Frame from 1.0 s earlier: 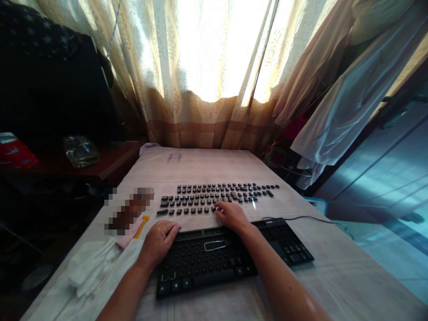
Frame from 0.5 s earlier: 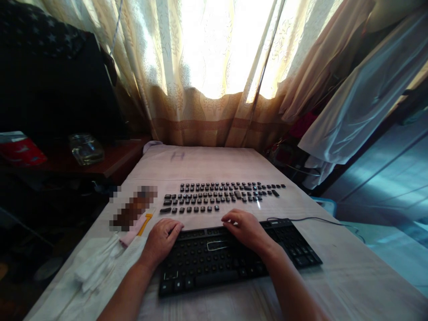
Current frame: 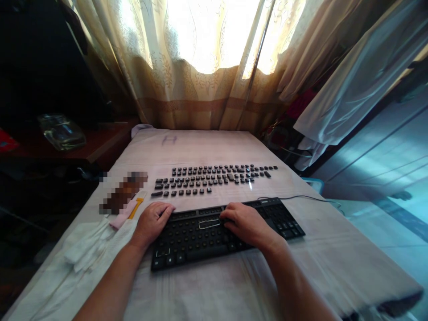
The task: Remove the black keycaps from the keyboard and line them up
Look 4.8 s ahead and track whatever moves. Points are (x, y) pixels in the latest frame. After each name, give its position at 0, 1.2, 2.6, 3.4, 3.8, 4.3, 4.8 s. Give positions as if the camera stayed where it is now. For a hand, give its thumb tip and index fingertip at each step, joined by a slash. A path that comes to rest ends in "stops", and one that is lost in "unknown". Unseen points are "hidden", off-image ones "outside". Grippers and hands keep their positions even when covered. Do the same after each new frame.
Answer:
wire keycap puller with black handle: (224, 221) (232, 210) (233, 222) (241, 209) (238, 209) (235, 218) (240, 220)
left hand: (173, 207)/(174, 211) (174, 206)/(174, 210) (173, 206)/(174, 210) (174, 207)/(174, 211) (174, 207)/(174, 210) (205, 227)/(204, 219) (210, 231)/(210, 227)
right hand: (227, 222)/(221, 220) (227, 215)/(223, 219) (227, 229)/(226, 231) (236, 212)/(233, 214) (232, 212)/(227, 214) (231, 220)/(225, 220) (230, 221)/(223, 217)

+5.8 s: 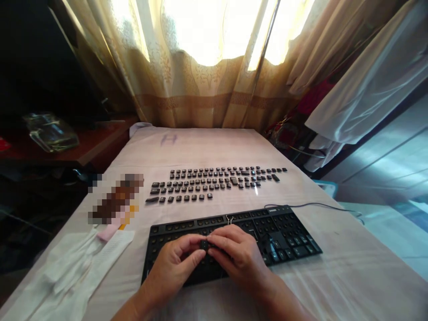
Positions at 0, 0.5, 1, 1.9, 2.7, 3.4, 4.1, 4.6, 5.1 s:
small black keycap: (204, 244) (194, 235) (219, 193) stops
left hand: (206, 251)/(210, 244) (198, 241)/(202, 230) (179, 233)/(186, 222) stops
right hand: (211, 249)/(203, 240) (199, 236)/(192, 233) (222, 197)/(219, 193) (226, 197)/(219, 194) (235, 224)/(224, 224) (219, 197)/(215, 196) (220, 196)/(218, 194) (218, 197)/(216, 194) (232, 215)/(220, 216)

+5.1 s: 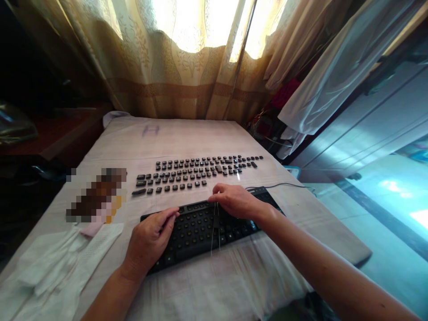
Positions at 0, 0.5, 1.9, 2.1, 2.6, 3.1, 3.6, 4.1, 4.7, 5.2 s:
wire keycap puller with black handle: (216, 222) (215, 216) (228, 218) (232, 222) (241, 215) (250, 211) (244, 221) (225, 245) (225, 255) (225, 255)
small black keycap: hidden hidden hidden hidden (225, 229) (232, 222) (221, 225) (197, 220) (195, 223) (212, 181)
left hand: (174, 218)/(178, 210) (174, 217)/(177, 209) (173, 216)/(177, 209) (174, 216)/(175, 204) (177, 216)/(178, 207) (197, 221)/(195, 209) (219, 229)/(219, 223) (197, 224)/(197, 213) (195, 226)/(201, 214) (179, 214)/(178, 198)
right hand: (219, 198)/(208, 201) (217, 209)/(214, 209) (222, 228)/(219, 230) (223, 227)/(220, 230) (231, 220)/(227, 222) (241, 213)/(234, 215) (231, 221)/(222, 224) (220, 233)/(210, 232) (199, 224)/(195, 221) (213, 187)/(211, 185)

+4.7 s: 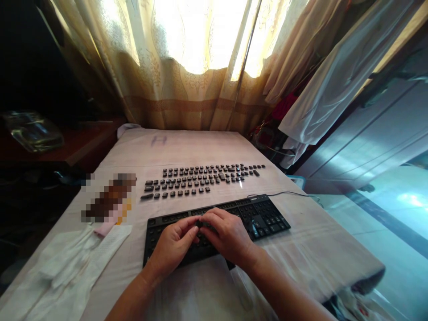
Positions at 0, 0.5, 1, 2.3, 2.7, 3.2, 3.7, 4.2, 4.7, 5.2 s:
wire keycap puller with black handle: (229, 262) (229, 262) (229, 262) (228, 260) (251, 230) (244, 227) (240, 225) (247, 221) (243, 222) (225, 220)
small black keycap: (199, 224) (215, 187) stops
small black keycap: hidden hidden hidden hidden hidden hidden hidden (231, 230) (222, 232) (204, 230)
left hand: (199, 227)/(204, 217) (184, 216)/(184, 202) (178, 213)/(178, 201) (176, 214)/(176, 201) (177, 214)/(177, 201) (177, 214)/(177, 201) (176, 214)/(177, 201) (177, 214)/(178, 203) (204, 236)/(204, 220) (209, 236)/(207, 228)
right hand: (203, 226)/(199, 223) (216, 193)/(214, 191) (214, 190)/(212, 187) (230, 257)/(218, 251) (245, 231)/(237, 226) (239, 228)/(234, 230) (233, 230)/(230, 233) (238, 225)/(236, 226) (231, 226)/(229, 226) (214, 222)/(209, 223)

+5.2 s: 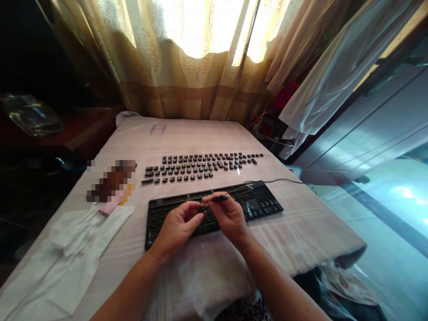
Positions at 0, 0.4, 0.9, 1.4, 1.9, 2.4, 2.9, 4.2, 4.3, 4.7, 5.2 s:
wire keycap puller with black handle: (220, 199) (217, 222) (217, 237) stops
small black keycap: (201, 210) (196, 206) (195, 204) (199, 207) (200, 207) (200, 207) (203, 201) (202, 209) (202, 206) (220, 172) (216, 174)
left hand: (205, 215)/(204, 209) (200, 209)/(197, 201) (198, 208)/(197, 199) (198, 212)/(201, 202) (199, 212)/(203, 203) (199, 211)/(203, 203) (198, 210)/(199, 198) (201, 212)/(203, 207) (200, 209)/(201, 204) (180, 198)/(179, 190) (177, 196)/(176, 189)
right hand: (211, 202)/(206, 202) (219, 218)/(205, 214) (220, 215)/(207, 217) (204, 208)/(201, 210) (203, 210)/(197, 205) (202, 210)/(199, 206) (209, 206)/(206, 202) (204, 211)/(199, 208) (207, 206)/(203, 203) (222, 175)/(220, 173) (217, 176)/(215, 174)

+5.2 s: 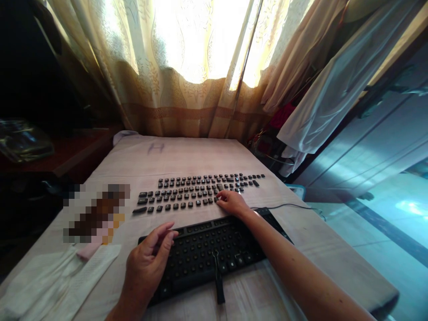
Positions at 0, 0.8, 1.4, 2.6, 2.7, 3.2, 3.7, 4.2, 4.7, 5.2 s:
wire keycap puller with black handle: (220, 290) (220, 290) (220, 290) (220, 290) (220, 290) (220, 290) (220, 290) (220, 290) (218, 291) (272, 257)
long black keycap: hidden (246, 229) (247, 224) (225, 198) stops
left hand: (172, 235)/(171, 224) (172, 234)/(172, 222) (172, 236)/(173, 222) (174, 237)/(174, 225) (174, 237)/(175, 225) (174, 237)/(175, 225) (174, 237)/(175, 225) (173, 236)/(174, 224) (166, 233)/(168, 221) (158, 250)/(159, 235)
right hand: (218, 202)/(215, 199) (252, 231)/(240, 227) (247, 225)/(241, 226) (231, 199)/(227, 195) (231, 202)/(227, 196) (229, 201)/(226, 198) (228, 199)/(225, 199) (231, 209)/(226, 209) (223, 275)/(209, 268) (259, 253)/(253, 244)

